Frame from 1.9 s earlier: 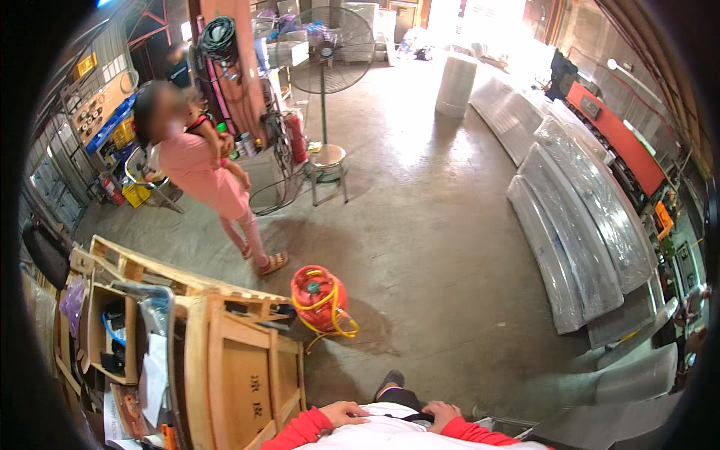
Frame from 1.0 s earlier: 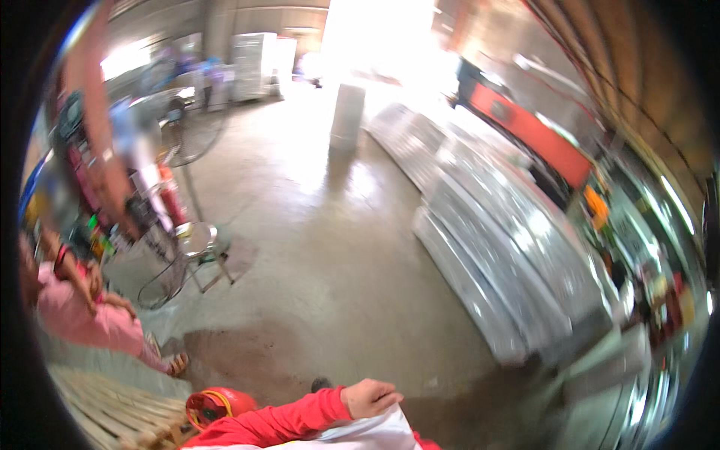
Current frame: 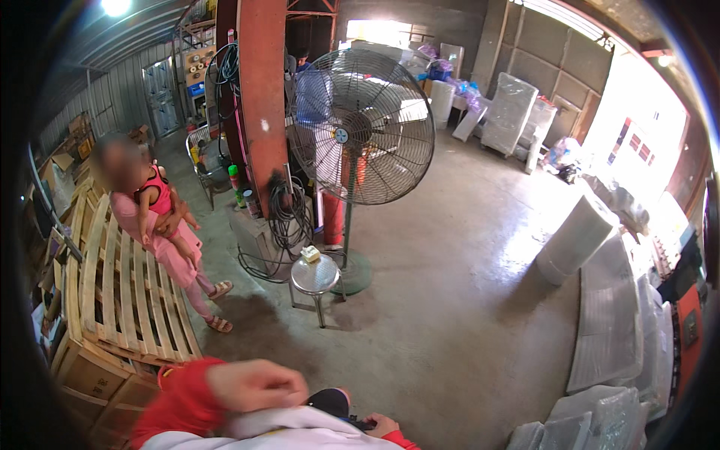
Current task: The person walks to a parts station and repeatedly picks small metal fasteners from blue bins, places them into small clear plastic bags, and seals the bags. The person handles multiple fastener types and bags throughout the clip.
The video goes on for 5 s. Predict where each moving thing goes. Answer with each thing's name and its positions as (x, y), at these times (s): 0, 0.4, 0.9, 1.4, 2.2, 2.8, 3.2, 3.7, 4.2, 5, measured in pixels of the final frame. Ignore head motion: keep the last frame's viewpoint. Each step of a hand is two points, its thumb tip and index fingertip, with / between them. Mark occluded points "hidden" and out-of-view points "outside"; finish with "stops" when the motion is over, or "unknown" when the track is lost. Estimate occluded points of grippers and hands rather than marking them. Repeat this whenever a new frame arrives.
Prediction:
left hand: (289, 402)/(293, 407) (344, 350)/(344, 354) (382, 310)/(380, 312) (418, 290)/(413, 292) (454, 191)/(455, 193) (459, 150)/(460, 155) (448, 127)/(451, 129) (437, 113)/(433, 118) (414, 78)/(414, 80) (375, 80)/(372, 81)
right hand: (359, 433)/(365, 423) (396, 392)/(393, 386) (430, 321)/(427, 318) (464, 281)/(460, 281) (463, 194)/(461, 195) (477, 181)/(476, 183) (474, 153)/(473, 155) (457, 114)/(458, 115) (432, 89)/(434, 90) (375, 81)/(372, 81)

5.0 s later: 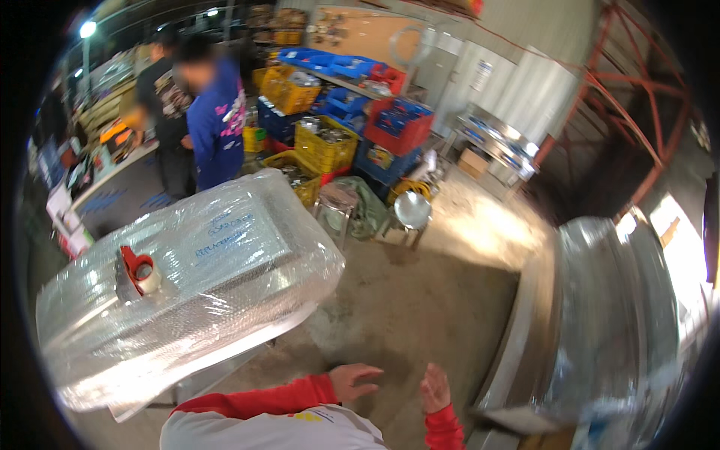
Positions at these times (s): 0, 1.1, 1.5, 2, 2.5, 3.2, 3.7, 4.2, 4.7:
left hand: (374, 390)/(379, 371) (346, 186)/(346, 187) (290, 193)/(288, 197) (276, 160)/(272, 163) (246, 166)/(243, 171) (217, 126)/(214, 131) (211, 81)/(210, 85) (237, 59)/(237, 61) (279, 40)/(281, 41)
right hand: (422, 386)/(429, 372) (352, 161)/(347, 167) (323, 146)/(320, 150) (316, 133)/(314, 136) (284, 122)/(284, 124) (232, 97)/(232, 99) (209, 81)/(210, 80) (220, 65)/(220, 69) (250, 51)/(251, 53)

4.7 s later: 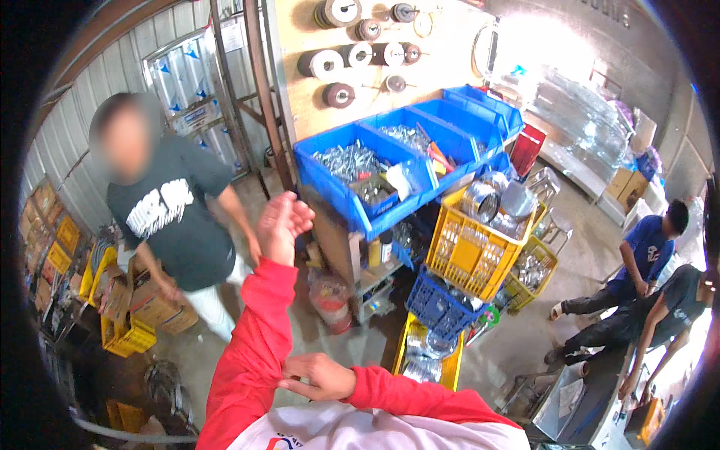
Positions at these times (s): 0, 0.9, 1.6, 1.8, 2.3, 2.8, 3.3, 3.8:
small clear zip bag: hidden (426, 159) (421, 159) (415, 160) (395, 176) (394, 178) (374, 149) (343, 158)
left hand: (282, 203)/(290, 199) (422, 152)/(418, 152) (403, 156)/(404, 164) (400, 158)/(401, 165) (393, 170)/(391, 172) (396, 170)/(388, 177) (364, 162)/(370, 156) (334, 156)/(335, 154)
right hand: (286, 383)/(292, 378) (425, 165)/(446, 148) (448, 151)/(445, 158) (451, 153)/(454, 155) (388, 181)/(390, 177) (398, 183)/(395, 188) (382, 162)/(383, 165) (362, 181)/(368, 178)

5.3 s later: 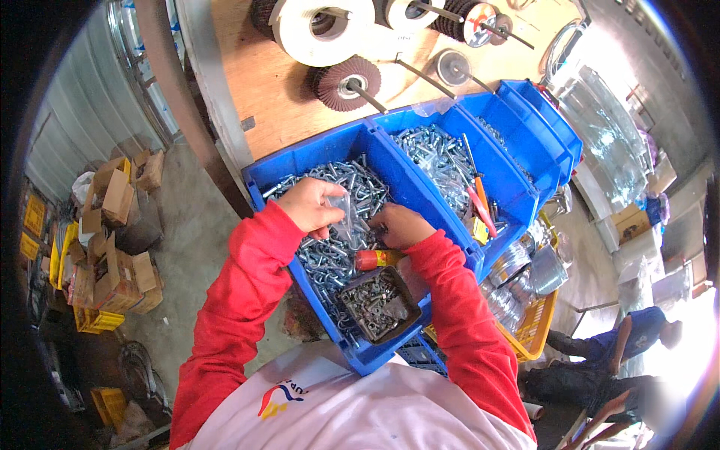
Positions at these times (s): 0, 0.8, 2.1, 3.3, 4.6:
small clear zip bag: (351, 223) (368, 220) (377, 215) (404, 212) (410, 208)
small bunch of metal hook fasteners: (380, 229) (400, 204) hidden hidden hidden
left hand: (340, 218)/(343, 198) (356, 227)/(361, 201) (383, 222)/(387, 207) (404, 226)/(397, 192) (407, 223)/(404, 186)
right hand: (378, 236)/(376, 229) (415, 201)/(404, 197) (379, 189)/(387, 190) (450, 180)/(458, 179) (446, 178)/(444, 168)

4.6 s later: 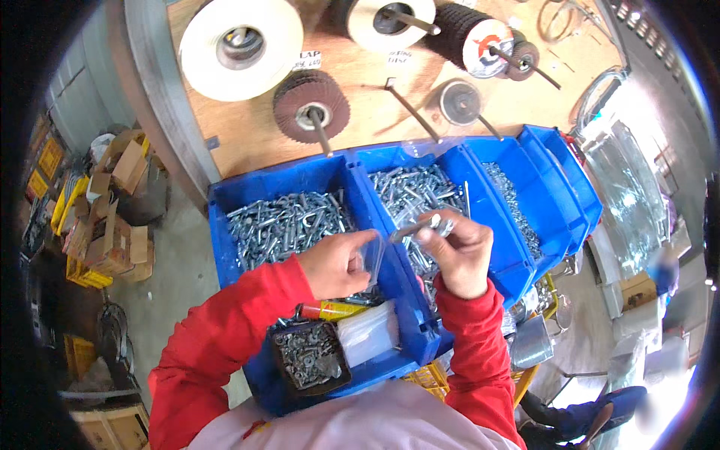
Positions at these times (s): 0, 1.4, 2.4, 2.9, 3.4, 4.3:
small clear zip bag: (372, 261) (353, 264) (354, 264) (351, 266) (346, 268) (357, 275)
left hand: (364, 278)/(373, 234) (333, 272)/(345, 232) (336, 275)/(347, 233) (330, 273)/(346, 232) (324, 272)/(340, 231) (337, 280)/(354, 240)
right hand: (414, 238)/(413, 226) (501, 250)/(510, 246) (503, 263)/(478, 251) (543, 258)/(530, 261) (505, 254)/(507, 254) (507, 253)/(509, 254)

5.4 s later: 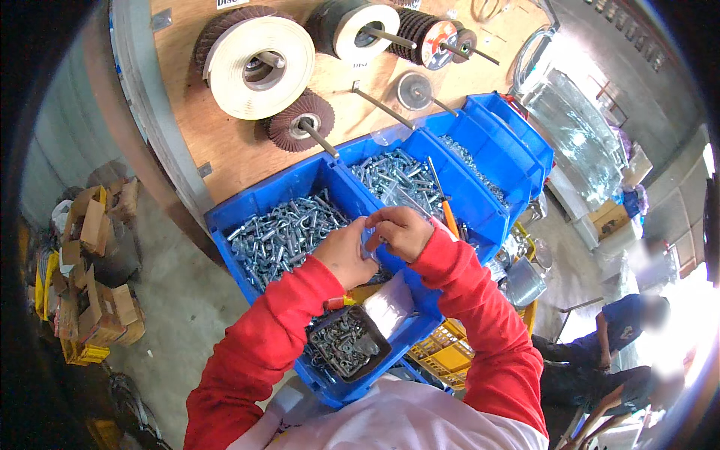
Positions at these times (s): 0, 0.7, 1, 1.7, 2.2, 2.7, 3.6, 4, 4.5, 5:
small clear zip bag: (369, 242) (372, 244) (373, 245) (366, 267) (379, 254) (378, 275) (417, 327) (414, 337) (448, 352) (453, 329)
left hand: (368, 262)/(366, 226) (377, 259)/(373, 227) (370, 259)/(370, 231) (351, 256)/(341, 244) (357, 245)/(369, 218) (373, 265)/(373, 256) (390, 314)/(388, 312) (395, 332)/(396, 325) (425, 335)/(426, 333) (446, 315)/(441, 315)
right hand: (377, 228)/(367, 231) (371, 225)/(362, 218) (376, 242)/(367, 226) (400, 266)/(397, 261) (408, 247)/(411, 237) (393, 268)/(396, 264) (428, 320)/(428, 316) (420, 344)/(419, 343) (457, 349)/(460, 345) (462, 322)/(463, 319)

